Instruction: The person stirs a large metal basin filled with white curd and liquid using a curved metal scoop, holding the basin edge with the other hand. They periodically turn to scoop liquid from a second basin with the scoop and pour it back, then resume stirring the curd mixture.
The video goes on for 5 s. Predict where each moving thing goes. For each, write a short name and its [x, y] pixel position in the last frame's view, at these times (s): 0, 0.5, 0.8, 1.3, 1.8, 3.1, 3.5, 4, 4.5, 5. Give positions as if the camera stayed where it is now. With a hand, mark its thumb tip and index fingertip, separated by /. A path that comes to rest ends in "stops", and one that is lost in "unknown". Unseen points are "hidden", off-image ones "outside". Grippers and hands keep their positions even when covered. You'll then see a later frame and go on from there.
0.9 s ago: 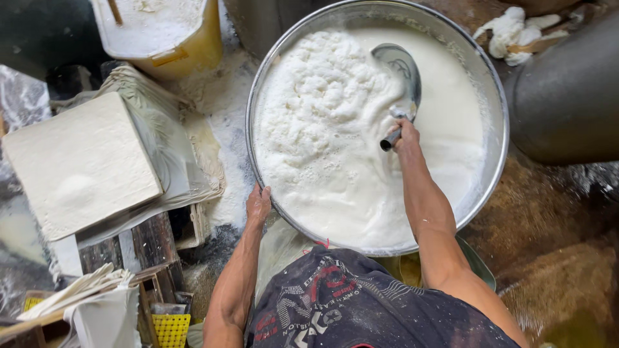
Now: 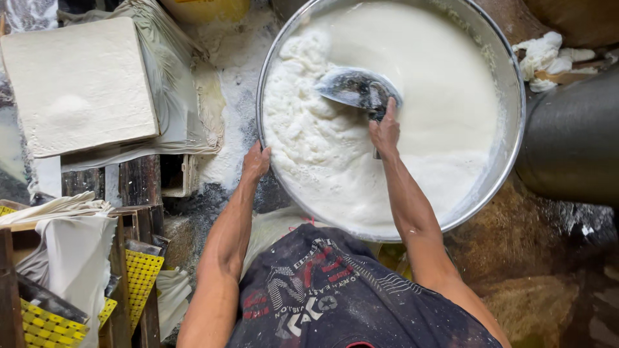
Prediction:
curved metal scoop: [360, 91] [416, 154] [422, 185] [415, 104] [355, 43] [414, 185] [414, 121] [376, 50] [344, 94] [387, 151]
left hand: [270, 145]/[267, 136] [276, 145]/[269, 139] [276, 147]/[270, 142] [271, 148]/[266, 141] [269, 149]/[260, 143] [276, 148]/[267, 144] [272, 148]/[264, 142] [268, 150]/[257, 144] [269, 151]/[259, 147] [275, 147]/[264, 144]
right hand: [370, 119]/[395, 89] [417, 186]/[445, 175] [403, 217]/[411, 215] [391, 138]/[390, 142] [360, 78]/[365, 70] [390, 219]/[391, 219] [392, 154]/[390, 158] [370, 82]/[375, 77] [355, 118]/[378, 94] [388, 179]/[417, 163]

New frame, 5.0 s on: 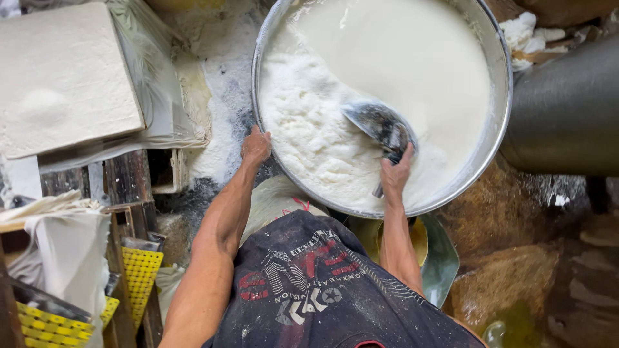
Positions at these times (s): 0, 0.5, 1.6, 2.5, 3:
curved metal scoop: [383, 128] [407, 161] [351, 22] [421, 123] [422, 151]
right hand: [385, 155]/[414, 138] [388, 196]/[389, 197] [362, 54]/[370, 35] [419, 142]/[453, 125] [405, 178]/[424, 174]

